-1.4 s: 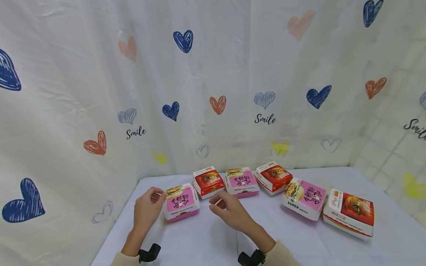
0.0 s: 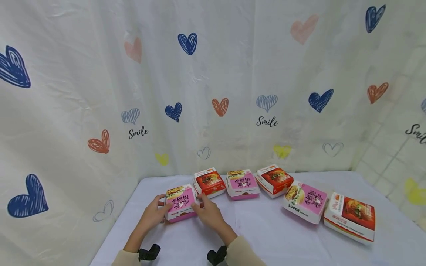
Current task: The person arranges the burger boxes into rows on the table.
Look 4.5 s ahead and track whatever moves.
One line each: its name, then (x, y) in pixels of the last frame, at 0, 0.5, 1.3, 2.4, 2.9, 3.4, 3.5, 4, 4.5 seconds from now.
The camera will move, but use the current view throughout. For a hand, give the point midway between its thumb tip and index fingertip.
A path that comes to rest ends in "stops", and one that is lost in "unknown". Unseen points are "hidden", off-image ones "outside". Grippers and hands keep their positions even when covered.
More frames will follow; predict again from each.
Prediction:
pink burger box: (181, 203) (180, 205) (181, 210) (188, 215) (193, 217) (196, 217) stops
left hand: (173, 200) (171, 201) (172, 209) (178, 214) (184, 214) (187, 215) stops
right hand: (199, 201) (198, 204) (200, 208) (207, 212) (213, 211) stops

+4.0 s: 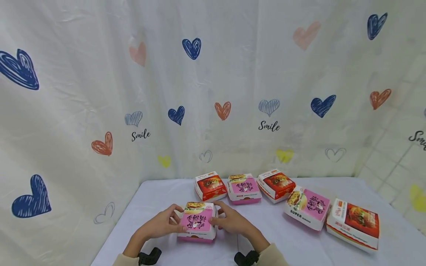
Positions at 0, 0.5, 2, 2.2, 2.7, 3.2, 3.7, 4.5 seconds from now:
left hand: (190, 221) (191, 221) (190, 217) (190, 216) (190, 214) (190, 213) (189, 211) (193, 220)

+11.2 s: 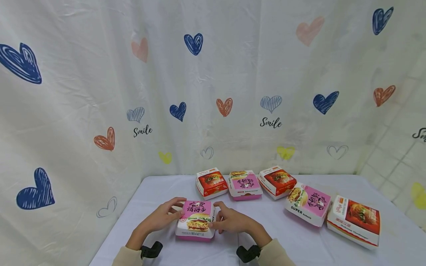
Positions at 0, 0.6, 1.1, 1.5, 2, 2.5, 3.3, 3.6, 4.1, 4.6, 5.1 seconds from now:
red and white burger box: (212, 183) (212, 183) (212, 183) (212, 183) (212, 183) (212, 183) (208, 184) (206, 184) (205, 185) stops
right hand: (216, 217) (219, 214) (222, 205) (226, 194) (225, 181) (224, 180) (221, 182) stops

